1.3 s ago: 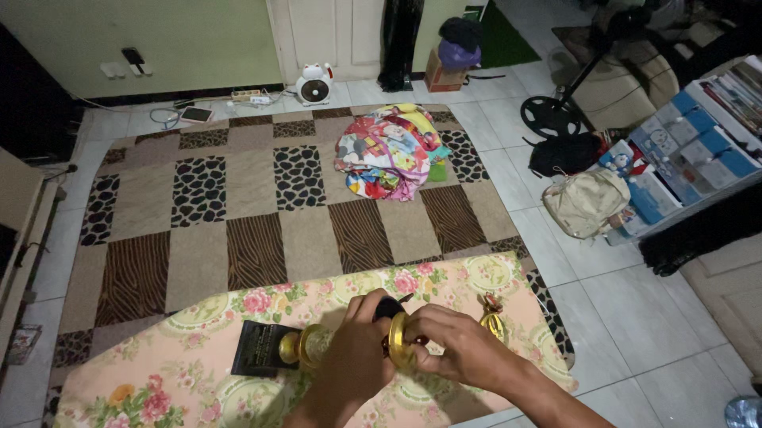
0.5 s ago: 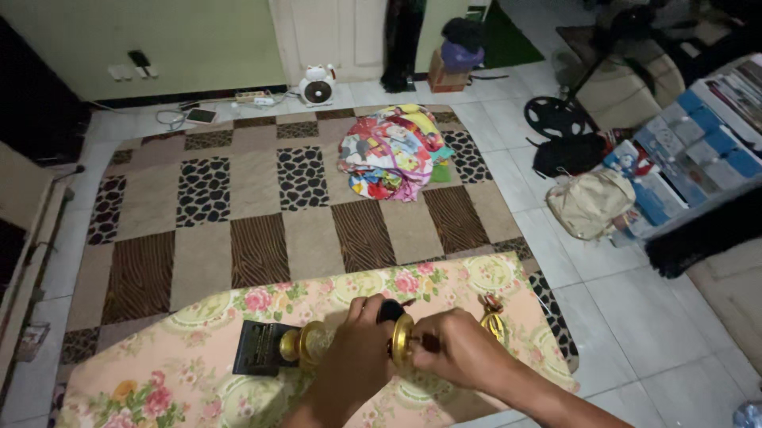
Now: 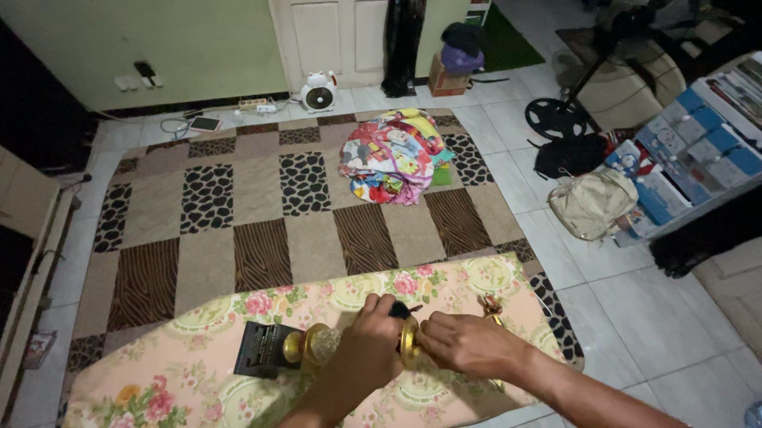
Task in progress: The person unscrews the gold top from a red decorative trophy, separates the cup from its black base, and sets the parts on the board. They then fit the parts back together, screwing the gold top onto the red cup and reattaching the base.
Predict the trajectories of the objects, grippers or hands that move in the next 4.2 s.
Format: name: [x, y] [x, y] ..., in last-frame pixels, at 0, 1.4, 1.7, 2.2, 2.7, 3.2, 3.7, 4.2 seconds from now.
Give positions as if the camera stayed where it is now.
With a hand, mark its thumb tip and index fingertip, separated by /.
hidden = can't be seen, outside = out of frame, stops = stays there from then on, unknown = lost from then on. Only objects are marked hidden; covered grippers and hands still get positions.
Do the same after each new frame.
red and gold trophy with black base: [324, 345] [337, 352] [341, 350] [333, 348] [338, 348] [339, 349] [337, 349] [332, 349]
left hand: [397, 351]/[401, 339] [422, 371]/[419, 330] [420, 360]/[416, 338] [407, 354]/[410, 331] [411, 356]/[412, 338] [408, 348]/[411, 335] [414, 362]/[412, 325] [415, 357]/[408, 331]
right hand: [436, 357]/[420, 334] [434, 346]/[451, 362] [445, 359]/[443, 352] [453, 360]/[433, 334] [434, 340]/[442, 361] [455, 363]/[443, 345] [444, 348]/[438, 333] [428, 353]/[428, 343]

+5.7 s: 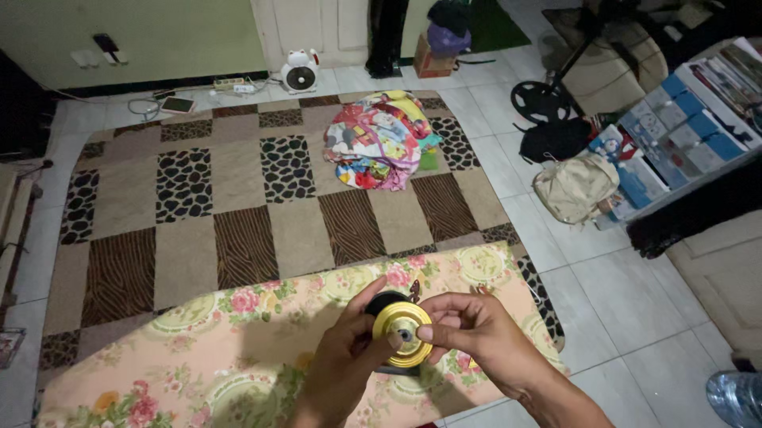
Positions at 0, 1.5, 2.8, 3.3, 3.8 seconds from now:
red and gold trophy with black base: [399, 335] [414, 335] [430, 324] [423, 335] [434, 345]
left hand: [394, 336]/[397, 336] [414, 336]/[414, 328] [426, 316]/[429, 298] [414, 292]/[408, 280] [424, 287]/[428, 288]
right hand: [422, 331]/[412, 320] [425, 334]/[422, 327] [402, 366]/[422, 282] [407, 365]/[416, 288] [412, 377]/[416, 297]

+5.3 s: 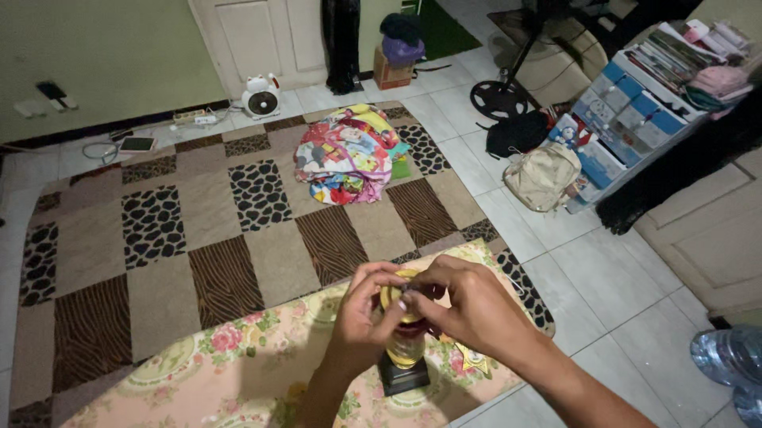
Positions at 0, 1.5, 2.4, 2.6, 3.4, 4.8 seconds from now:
red and gold trophy with black base: [406, 336] [441, 326] [442, 328] stops
left hand: [401, 305]/[404, 284] [458, 334]/[436, 299] [464, 333]/[442, 283] [467, 327]/[447, 278] [427, 365]/[404, 333] [447, 351]/[439, 326]
right hand: [410, 299]/[414, 289] [470, 323]/[450, 314] [465, 325]/[458, 323] [467, 326]/[459, 322] [476, 307]/[469, 296] [472, 313]/[462, 302]

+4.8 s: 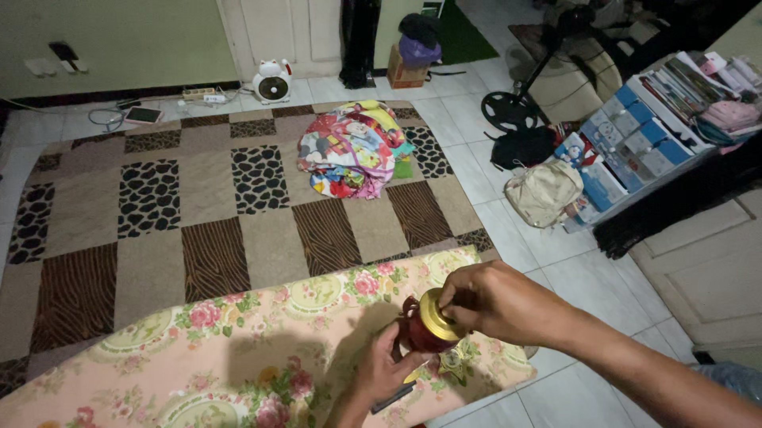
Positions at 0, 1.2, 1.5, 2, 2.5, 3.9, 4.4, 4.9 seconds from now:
red and gold trophy with black base: [421, 334] [430, 345] [431, 342] [428, 341] [423, 347] [372, 346] stops
left hand: [425, 353]/[420, 327] [420, 364]/[427, 345] [426, 360]/[435, 337] [427, 359]/[428, 345] [423, 365]/[433, 341] [317, 367]/[292, 337] [324, 376]/[315, 334] [275, 362]/[280, 361]
right hand: [452, 316]/[443, 305] [480, 354]/[484, 338] [486, 344]/[481, 334] [470, 339]/[469, 327] [488, 343]/[480, 334] [458, 329]/[451, 324] [458, 316]/[450, 315] [455, 324]/[447, 322]

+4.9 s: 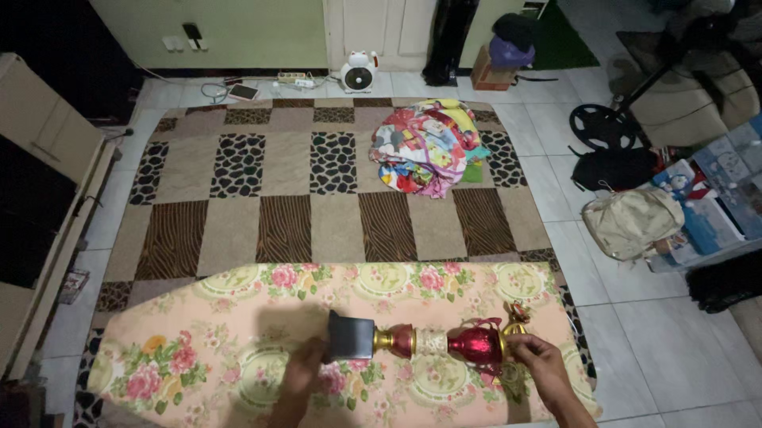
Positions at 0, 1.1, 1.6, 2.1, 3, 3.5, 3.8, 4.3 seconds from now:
red and gold trophy with black base: [425, 342] [417, 346] [414, 346] [405, 343] [390, 345] [389, 349] [390, 347] [390, 336]
left hand: [331, 334]/[334, 335] [332, 326]/[327, 341] [331, 321]/[326, 340] [313, 310]/[312, 322] [325, 366]/[319, 312] [322, 329]/[314, 331] [326, 343]/[312, 307] [320, 305]/[328, 311]
right hand: [512, 340]/[503, 336] [493, 356]/[489, 347] [485, 357]/[477, 357] [485, 354]/[480, 351] [463, 349]/[454, 342] [463, 348]/[460, 336] [461, 329]/[466, 312] [373, 344]/[371, 326]

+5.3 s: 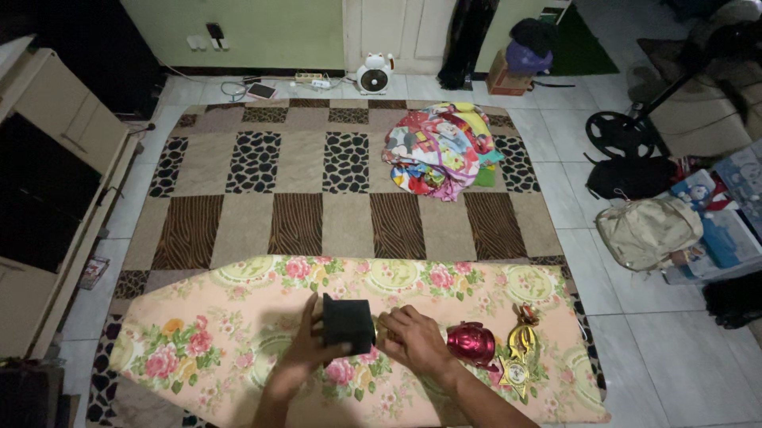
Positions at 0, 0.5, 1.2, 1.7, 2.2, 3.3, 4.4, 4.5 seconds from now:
left hand: [340, 341]/[319, 296] [330, 315]/[338, 323] [330, 306]/[336, 308] [327, 302]/[335, 330] [338, 326]/[331, 289] [342, 351]/[338, 296] [334, 349]/[326, 302] [339, 364]/[325, 297]
right hand: [383, 344]/[381, 320] [381, 354]/[378, 326] [380, 338]/[379, 318] [376, 343]/[372, 331] [383, 335]/[378, 329] stops

